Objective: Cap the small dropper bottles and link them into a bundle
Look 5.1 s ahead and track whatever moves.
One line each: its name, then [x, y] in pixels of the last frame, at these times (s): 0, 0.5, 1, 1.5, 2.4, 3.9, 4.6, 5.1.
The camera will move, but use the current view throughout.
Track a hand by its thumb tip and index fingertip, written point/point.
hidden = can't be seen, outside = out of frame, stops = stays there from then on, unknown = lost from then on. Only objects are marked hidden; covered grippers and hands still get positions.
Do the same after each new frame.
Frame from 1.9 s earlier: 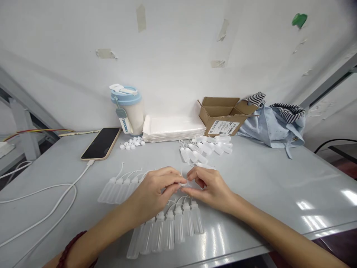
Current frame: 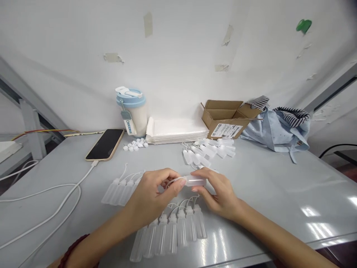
translucent dropper bottle: [200, 222] [200, 222] [200, 222] [200, 222] [200, 222] [201, 224] [206, 217] [198, 185]
small white nozzle cap: hidden hidden hidden hidden hidden [137, 154] [152, 155] [169, 171]
left hand: [183, 179]/[182, 190] [180, 185]/[184, 186] [179, 174]/[177, 196] [184, 186]/[181, 194] [179, 183]/[177, 180] [138, 153]/[143, 153] [151, 154]/[152, 151] [171, 172]/[172, 170]
right hand: [194, 186]/[191, 178] [193, 177]/[190, 187] [192, 184]/[185, 178] [194, 179]/[191, 184] [193, 179]/[190, 175] [206, 217]/[224, 229] [205, 212]/[225, 225] [191, 189]/[197, 198]

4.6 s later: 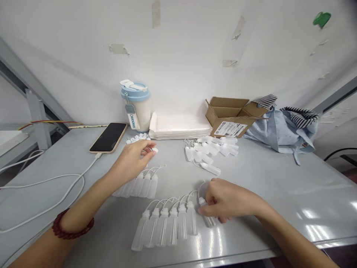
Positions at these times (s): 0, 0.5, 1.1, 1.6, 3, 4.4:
translucent dropper bottle: [207, 213] [201, 181] [191, 180] [192, 179] [197, 186] [193, 176]
small white nozzle cap: [155, 150] [172, 166] [183, 173] [186, 178] [186, 183] [185, 180]
left hand: [154, 149]/[155, 146] [174, 167]/[174, 165] [183, 175]/[186, 172] [183, 178]/[190, 180] [189, 187]/[187, 192] [187, 185]/[180, 191]
right hand: [206, 208]/[226, 221] [193, 185]/[199, 194] [190, 184]/[182, 183] [193, 180]/[183, 184] [196, 177]/[191, 176] [199, 171]/[194, 180]

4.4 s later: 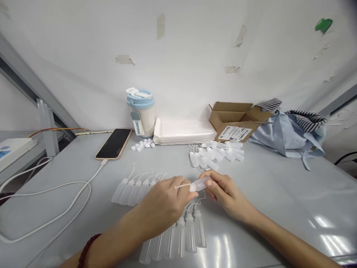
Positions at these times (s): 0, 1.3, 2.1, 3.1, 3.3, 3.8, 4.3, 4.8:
translucent dropper bottle: [201, 184] [200, 186] [228, 146] hidden hidden hidden hidden hidden
translucent dropper bottle: [200, 230] [200, 230] [200, 230] [200, 230] [200, 230] [201, 229] [207, 224] [207, 221]
small white nozzle cap: [192, 188] hidden [223, 137] hidden hidden hidden hidden hidden
small white nozzle cap: hidden hidden hidden [148, 150] [157, 155] [162, 158] [164, 158] [174, 167]
left hand: [195, 193]/[187, 200] [191, 189]/[193, 185] [139, 148]/[143, 145] [149, 151]/[152, 149] [158, 156]/[162, 153] [161, 161]/[165, 158] [164, 161]/[167, 159] [173, 169]/[176, 167]
right hand: [206, 179]/[201, 188] [203, 178]/[215, 193] [231, 148]/[226, 159] [211, 171]/[221, 181] [198, 227]/[223, 225] [202, 225]/[218, 227] [204, 219]/[221, 224] [205, 218]/[219, 222]

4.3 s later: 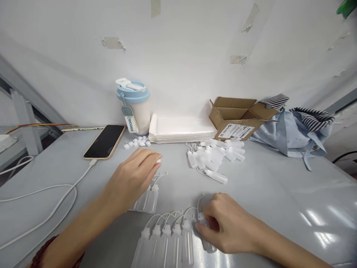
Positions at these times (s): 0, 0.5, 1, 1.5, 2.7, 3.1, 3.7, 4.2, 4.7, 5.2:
translucent dropper bottle: [205, 232] [205, 228] [200, 198] [199, 204] [199, 201] [202, 202] [202, 201] [201, 201] [201, 198] [202, 193]
small white nozzle cap: [159, 160] [170, 170] [179, 187] [192, 196] [189, 199] [194, 203] [195, 201] [193, 201] [195, 198] [196, 192]
left hand: [158, 164]/[163, 161] [169, 172]/[172, 170] [183, 189]/[185, 190] [194, 199]/[200, 199] [192, 201]/[188, 218] [191, 205]/[198, 210] [196, 210]/[198, 204] [192, 204]/[199, 207] [196, 198]/[190, 204] [201, 195]/[196, 198]
right hand: [201, 225]/[220, 232] [202, 224]/[218, 230] [197, 199]/[208, 209] [202, 209]/[196, 213] [200, 202]/[190, 197] [198, 199]/[196, 207] [200, 198]/[196, 208] [198, 195]/[196, 207] [200, 193]/[201, 206] [203, 188]/[206, 203]

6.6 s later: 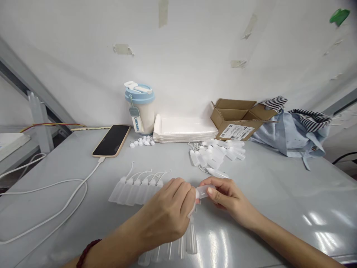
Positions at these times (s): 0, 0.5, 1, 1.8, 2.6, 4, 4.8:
translucent dropper bottle: [204, 192] [203, 194] [209, 201] hidden hidden hidden hidden
translucent dropper bottle: [191, 236] [191, 236] [191, 236] [191, 236] [191, 235] [212, 189] [207, 204]
left hand: [194, 198]/[193, 203] [199, 199]/[191, 208] [205, 205]/[199, 211] [144, 148]/[152, 145] [141, 153]/[145, 150] [196, 191]/[193, 187] [198, 195]/[197, 192]
right hand: [205, 187]/[199, 196] [204, 193]/[199, 202] [205, 190]/[223, 214] [227, 155]/[222, 149] [192, 228]/[209, 236] [202, 197]/[213, 194] [198, 208]/[207, 200]

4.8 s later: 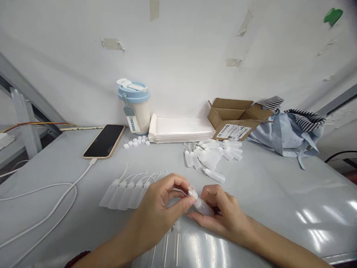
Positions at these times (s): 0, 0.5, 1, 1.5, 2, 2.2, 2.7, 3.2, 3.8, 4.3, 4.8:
translucent dropper bottle: [203, 207] [203, 204] [204, 204] [203, 199] [201, 198] [201, 197] [201, 198] [201, 198] [201, 198] [202, 194] [202, 193]
left hand: [194, 198]/[192, 195] [195, 202]/[192, 199] [190, 202]/[196, 201] [188, 197]/[194, 197] [189, 196]/[192, 195] [188, 195]/[193, 197] [190, 195]/[194, 195] [192, 193]/[194, 195] [189, 193]/[193, 194] [191, 195]/[192, 200] [190, 192]/[186, 213]
right hand: [194, 212]/[203, 202] [193, 220]/[193, 192] [192, 208]/[195, 195] [196, 205]/[191, 193] [194, 204]/[190, 191] [195, 204]/[191, 191] [195, 206]/[191, 193] [197, 206]/[192, 194] [196, 203]/[196, 194] [200, 195]/[196, 193] [201, 195]/[198, 191]

